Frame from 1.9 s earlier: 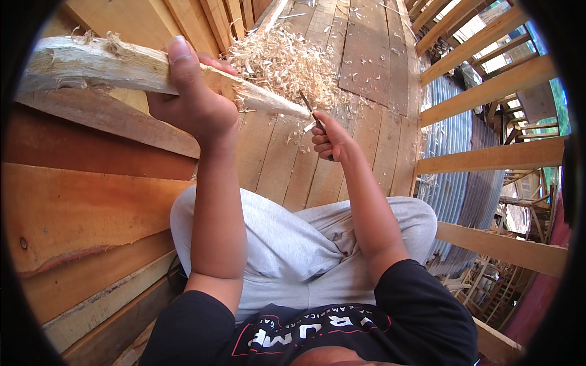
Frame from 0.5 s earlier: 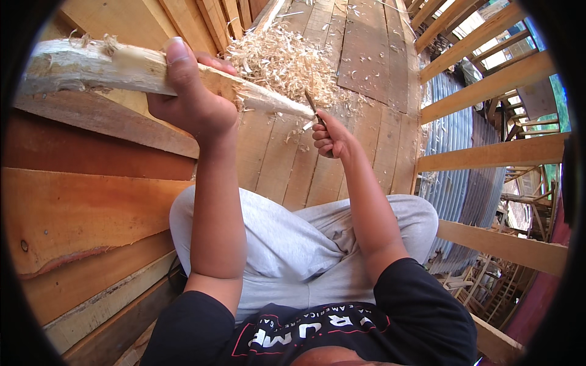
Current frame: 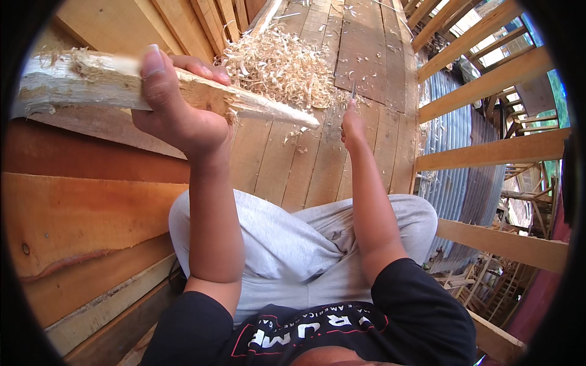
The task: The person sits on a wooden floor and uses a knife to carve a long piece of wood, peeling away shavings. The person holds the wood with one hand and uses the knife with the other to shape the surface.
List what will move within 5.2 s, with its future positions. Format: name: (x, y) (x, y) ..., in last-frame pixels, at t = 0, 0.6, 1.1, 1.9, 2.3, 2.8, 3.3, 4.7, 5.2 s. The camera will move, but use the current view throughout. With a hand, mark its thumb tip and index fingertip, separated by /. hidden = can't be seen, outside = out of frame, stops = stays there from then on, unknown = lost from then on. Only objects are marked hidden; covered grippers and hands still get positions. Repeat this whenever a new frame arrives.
long tapered piece of wood: (142, 87) (153, 102) (148, 101) (143, 101) (142, 100) (143, 98) (139, 104) stops
dark-bladed knife: (353, 94) (322, 107) (312, 131) (330, 133) (310, 142) (302, 112) (309, 131) (326, 133) (298, 152)
left hand: (152, 55)/(182, 65) (100, 73)/(141, 59) (101, 73)/(143, 60) unknown
right hand: (348, 98)/(344, 119) (319, 112)/(321, 106) (329, 133)/(328, 124) (349, 132)/(350, 123) (330, 139)/(327, 128) (317, 124)/(317, 115) (328, 131)/(327, 122) (339, 136)/(337, 127) (315, 148)/(312, 137)

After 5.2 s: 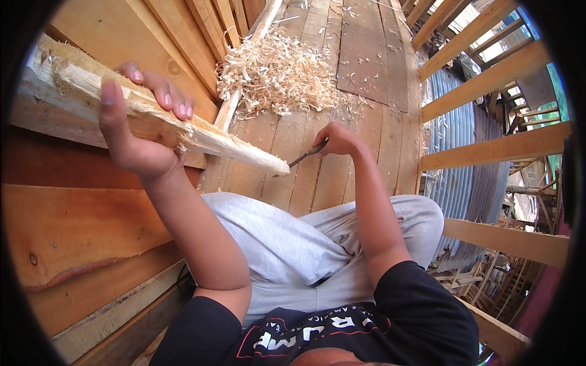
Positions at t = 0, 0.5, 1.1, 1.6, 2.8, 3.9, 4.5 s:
long tapered piece of wood: (143, 115) (145, 115) (142, 113) (145, 110) (152, 76) (154, 62) (140, 49)
dark-bladed knife: (304, 156) (316, 157) (340, 115) (337, 147) (279, 121) (277, 132) (267, 122)
left hand: (100, 90)/(140, 77) (101, 89)/(141, 77) (104, 87)/(141, 76) (114, 83)/(146, 75) (170, 57)/(183, 67) (187, 56)/(194, 55) (216, 79)/(215, 65)
right hand: (320, 152)/(317, 141) (337, 147)/(333, 138) (360, 130)/(358, 120) (363, 138)/(358, 131) (285, 140)/(289, 149) (281, 142)/(286, 150) (278, 133)/(274, 146)

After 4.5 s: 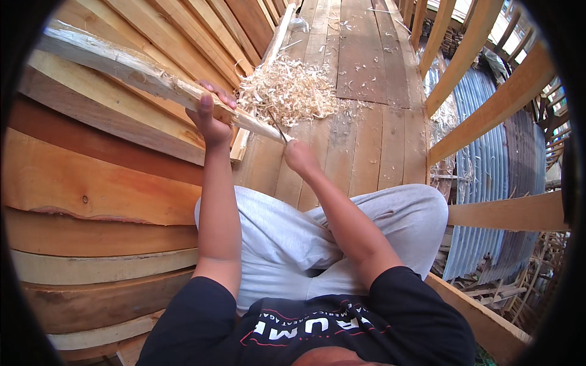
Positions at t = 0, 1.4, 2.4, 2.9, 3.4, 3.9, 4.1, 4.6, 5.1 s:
long tapered piece of wood: (165, 84) (155, 115) (159, 113) (162, 115) (162, 117) (162, 118) stops
left hand: (207, 97)/(211, 88) (188, 122)/(198, 108) (190, 121)/(201, 106) (185, 121)/(196, 108) (183, 123)/(195, 108) (181, 122)/(194, 108) (188, 120)/(196, 105) stops

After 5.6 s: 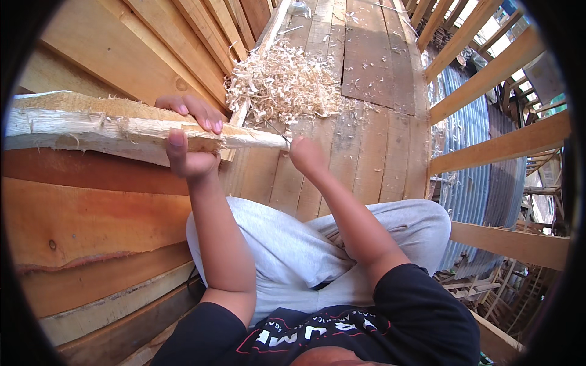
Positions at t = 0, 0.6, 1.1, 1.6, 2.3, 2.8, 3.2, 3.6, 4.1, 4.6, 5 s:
long tapered piece of wood: (145, 128) (140, 120) (144, 118) (147, 118) (150, 139) (155, 105) (138, 97) (137, 104) (124, 131) (136, 113) (134, 122)
dark-bladed knife: (283, 136) (284, 136) (286, 136) (284, 139) (270, 141) (283, 141) (274, 135) (285, 137) (255, 126) (283, 130) (280, 126)
left hand: (172, 133)/(185, 111) (172, 132)/(183, 109) (170, 129)/(183, 108) (180, 128)/(187, 105) (171, 152)/(185, 117) (204, 119)/(209, 91) (193, 103)/(194, 96) (187, 125)/(200, 105) (152, 145)/(175, 119) (204, 157)/(220, 119) (198, 161)/(216, 122)
right hand: (292, 140)/(294, 150) (294, 142)/(298, 150) (294, 142)/(297, 150) (292, 144)/(296, 151) (296, 146)/(298, 158) (292, 158)/(296, 157) (279, 147)/(284, 154) (286, 149)/(291, 158) (269, 147)/(274, 156) (290, 145)/(293, 158) (292, 141)/(295, 154)

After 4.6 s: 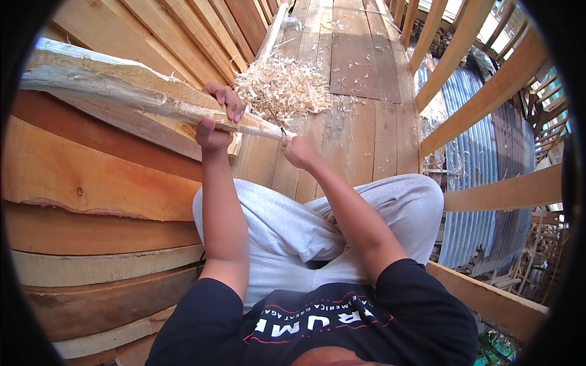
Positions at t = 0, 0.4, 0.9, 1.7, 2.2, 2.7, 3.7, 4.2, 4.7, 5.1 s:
long tapered piece of wood: (163, 95) (161, 102) (157, 106) (149, 112) (152, 104) (152, 103) (155, 101) (158, 105) (165, 101) (158, 105)
dark-bladed knife: (279, 125) (278, 123) (280, 124) (247, 118) (272, 118) (270, 125) (282, 107) (258, 120) (269, 126) (261, 128)
left hand: (205, 121)/(219, 103) (201, 124)/(216, 106) (193, 124)/(209, 107) (192, 125)/(202, 108) (191, 120)/(205, 106) (203, 124)/(213, 107) (197, 116)/(203, 95) (200, 105)/(195, 95) (210, 109)/(205, 93) (203, 110)/(198, 97)
right hand: (286, 137)/(290, 150) (289, 134)/(294, 147) (289, 134)/(296, 149) (268, 133)/(276, 145) (284, 129)/(283, 144) (276, 128)/(283, 147) (294, 121)/(296, 130) (278, 127)/(281, 142) (283, 128)/(287, 142) (280, 129)/(281, 145)

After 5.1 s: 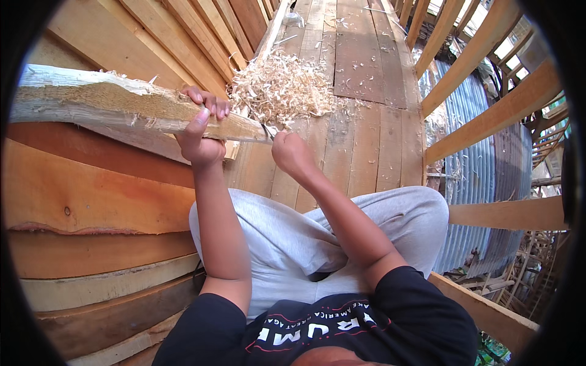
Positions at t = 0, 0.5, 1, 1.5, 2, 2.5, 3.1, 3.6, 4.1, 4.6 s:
long tapered piece of wood: (151, 106) (154, 108) (152, 111) (153, 110) (159, 101) (156, 100) (163, 97) (158, 102) (164, 94) (163, 95)
dark-bladed knife: (266, 129) (263, 126) (260, 125) (259, 122) (276, 131) (266, 126) (289, 127) (285, 124) (288, 124) (300, 130)
left hand: (204, 113)/(198, 96) (209, 116)/(203, 97) (197, 116)/(193, 99) (200, 113)/(194, 97) (222, 113)/(212, 92) (216, 105)/(205, 90) (204, 102)/(196, 89) (203, 104)/(192, 91) (212, 102)/(202, 86) (207, 107)/(198, 90)
right hand: (286, 131)/(286, 148) (283, 132)/(284, 146) (283, 138)/(286, 150) (284, 137)/(284, 149) (291, 139)/(291, 147) (286, 136)/(286, 148) (295, 133)/(295, 147) (295, 136)/(294, 147) (296, 137)/(298, 145) (301, 143)/(302, 147)

